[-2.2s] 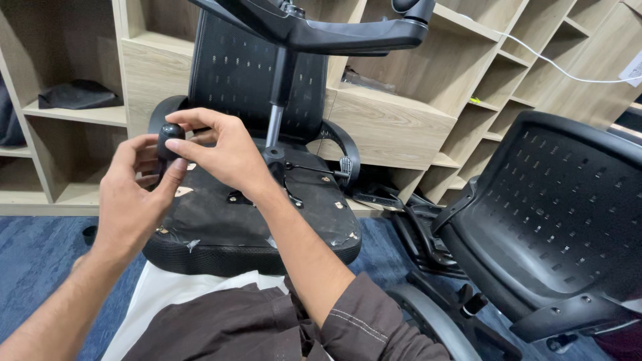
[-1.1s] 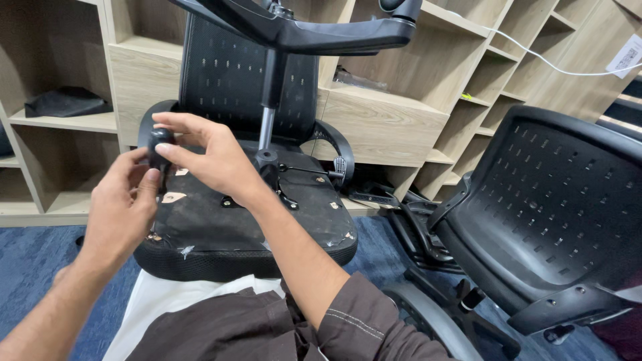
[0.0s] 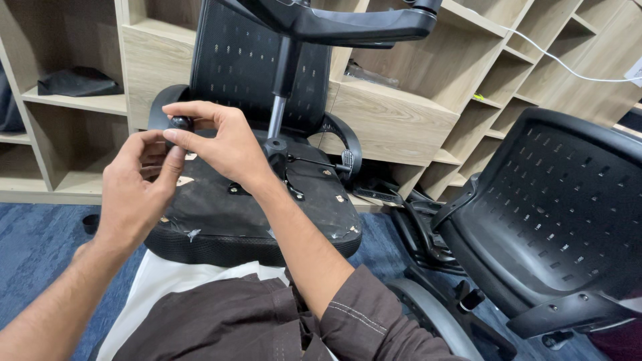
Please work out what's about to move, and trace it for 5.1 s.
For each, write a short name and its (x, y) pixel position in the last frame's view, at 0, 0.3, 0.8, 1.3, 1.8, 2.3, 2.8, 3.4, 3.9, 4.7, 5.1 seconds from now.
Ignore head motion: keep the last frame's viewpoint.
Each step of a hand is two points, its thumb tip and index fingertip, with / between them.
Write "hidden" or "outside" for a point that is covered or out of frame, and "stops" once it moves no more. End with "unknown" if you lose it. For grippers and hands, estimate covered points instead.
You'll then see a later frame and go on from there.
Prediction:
black-handled screwdriver: (176, 148) (175, 155) (169, 153) (167, 150) (164, 151) (163, 153) (167, 156) (167, 153) (167, 154) (163, 151) (162, 151)
left hand: (181, 150)/(166, 138) (188, 157)/(169, 139) (180, 159)/(166, 142) (172, 158)/(171, 144) (167, 156)/(163, 140) (170, 157)/(152, 142) (163, 153)/(155, 140) (181, 161)/(149, 144) (175, 158)/(157, 144) (177, 158)/(158, 139) (173, 156)/(160, 139)
right hand: (169, 137)/(165, 110) (167, 136)/(166, 111) (165, 136)/(160, 109) (170, 134)/(159, 102) (170, 131)/(157, 104) (155, 131)/(159, 109) (162, 115)/(154, 92) (159, 120)/(152, 101) (154, 124)/(157, 103) (157, 117)/(157, 99) (149, 115)/(164, 100)

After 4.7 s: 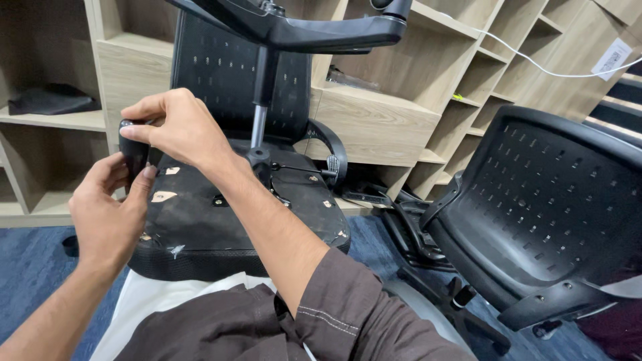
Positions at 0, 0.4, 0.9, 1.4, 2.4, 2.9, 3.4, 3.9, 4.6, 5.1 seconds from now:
black-handled screwdriver: (136, 165) (136, 165) (136, 168) (134, 166) (143, 163) (135, 167) (152, 169) (147, 167) (140, 168) (141, 167)
left hand: (152, 171)/(131, 153) (147, 170)/(134, 153) (150, 175)/(125, 156) (141, 172)/(133, 154) (152, 173)/(144, 159) (153, 174)/(124, 169) (145, 171)/(145, 155) (146, 179)/(138, 167) (154, 171)/(124, 160) (163, 168)/(145, 155)
right hand: (128, 131)/(129, 113) (119, 129)/(136, 114) (134, 136)/(130, 112) (126, 133)/(117, 115) (113, 124)/(151, 125) (105, 141)/(99, 125) (144, 137)/(163, 128) (124, 120)/(167, 123) (139, 139)/(110, 127) (108, 143)/(121, 120)

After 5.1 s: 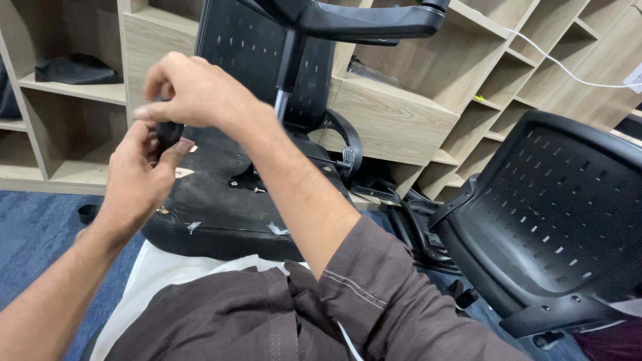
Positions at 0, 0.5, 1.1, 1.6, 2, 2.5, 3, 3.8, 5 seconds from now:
left hand: (187, 145)/(171, 131) (175, 141)/(175, 125) (173, 142)/(153, 123) (163, 135)/(164, 120) (184, 147)/(159, 130) (179, 147)/(162, 133) (179, 147)/(160, 128) (168, 151)/(168, 137) (163, 149)/(160, 137)
right hand: (137, 115)/(151, 93) (147, 112)/(148, 98) (167, 118)/(169, 96) (149, 116)/(164, 89) (170, 119)/(170, 100) (141, 106)/(180, 99) (164, 116)/(161, 97) (172, 118)/(151, 98) (139, 105)/(187, 109)

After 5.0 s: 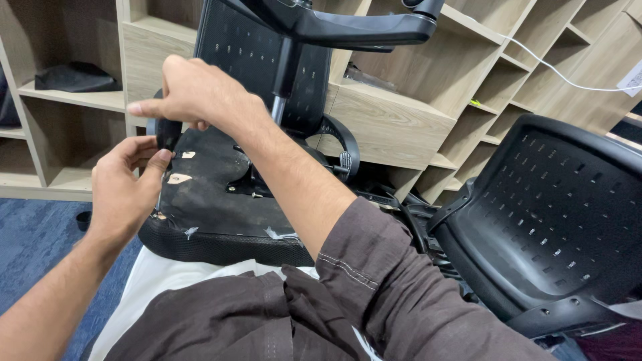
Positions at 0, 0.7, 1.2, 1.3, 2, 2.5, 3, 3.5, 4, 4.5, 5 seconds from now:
black-handled screwdriver: (166, 147) (164, 148) (164, 152) (164, 151) (165, 152) (163, 154) (170, 157) (156, 156) (171, 157) (175, 159) (183, 167)
left hand: (165, 156)/(161, 145) (165, 154)/(159, 140) (176, 159)/(158, 150) (176, 159)/(157, 148) (178, 164)/(158, 154) (178, 162)/(163, 153) (183, 167)/(175, 156) (174, 167)/(171, 156) (174, 170)/(169, 156) (183, 174)/(174, 157) (174, 177)/(173, 160)
right hand: (141, 113)/(189, 117) (162, 119)/(183, 123) (139, 105)/(177, 96) (142, 105)/(176, 91) (155, 107)/(193, 111) (160, 113)/(192, 120) (166, 118)/(189, 119) (146, 117)/(176, 132) (160, 128)/(180, 129) (161, 131)/(184, 140) (198, 144)/(190, 131)

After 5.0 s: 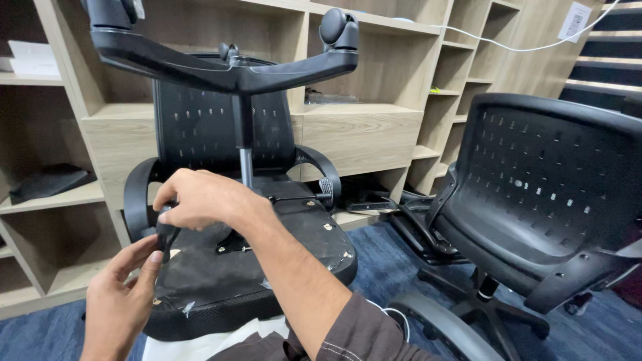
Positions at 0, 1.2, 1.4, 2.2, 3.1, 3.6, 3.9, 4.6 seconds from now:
black-handled screwdriver: (166, 244) (161, 245) (155, 242) (159, 234) stops
left hand: (160, 255)/(156, 239) (159, 255)/(154, 239) (156, 256)/(147, 243) (167, 243)/(152, 230) (161, 241)/(155, 227) (163, 237)/(151, 226) (166, 236)/(156, 223) (169, 239)/(150, 232)
right hand: (174, 220)/(164, 209) (157, 225)/(126, 217) (153, 222)/(167, 211) (146, 212)/(149, 195) (144, 205)/(129, 189) (141, 209)/(125, 192) (147, 213)/(115, 191) (150, 209)/(142, 193)

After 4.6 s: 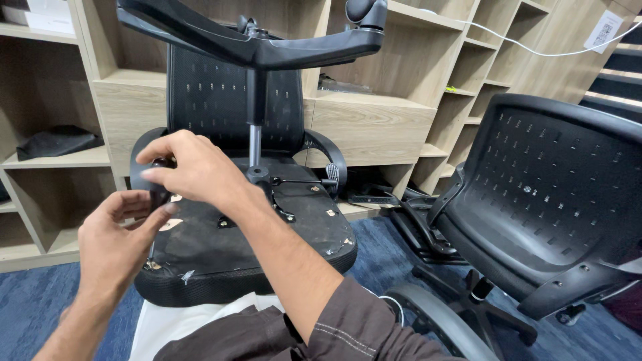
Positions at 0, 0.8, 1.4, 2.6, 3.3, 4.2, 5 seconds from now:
left hand: (169, 209)/(151, 200) (158, 202)/(151, 186) (162, 200)/(151, 189) (165, 204)/(150, 188) (154, 200)/(165, 194) (158, 200)/(149, 188) (167, 204)/(160, 188)
right hand: (152, 177)/(145, 159) (142, 180)/(130, 157) (148, 181)/(161, 167) (159, 178)/(170, 163) (145, 180)/(132, 157) (152, 187)/(158, 170) (152, 184)/(151, 163)

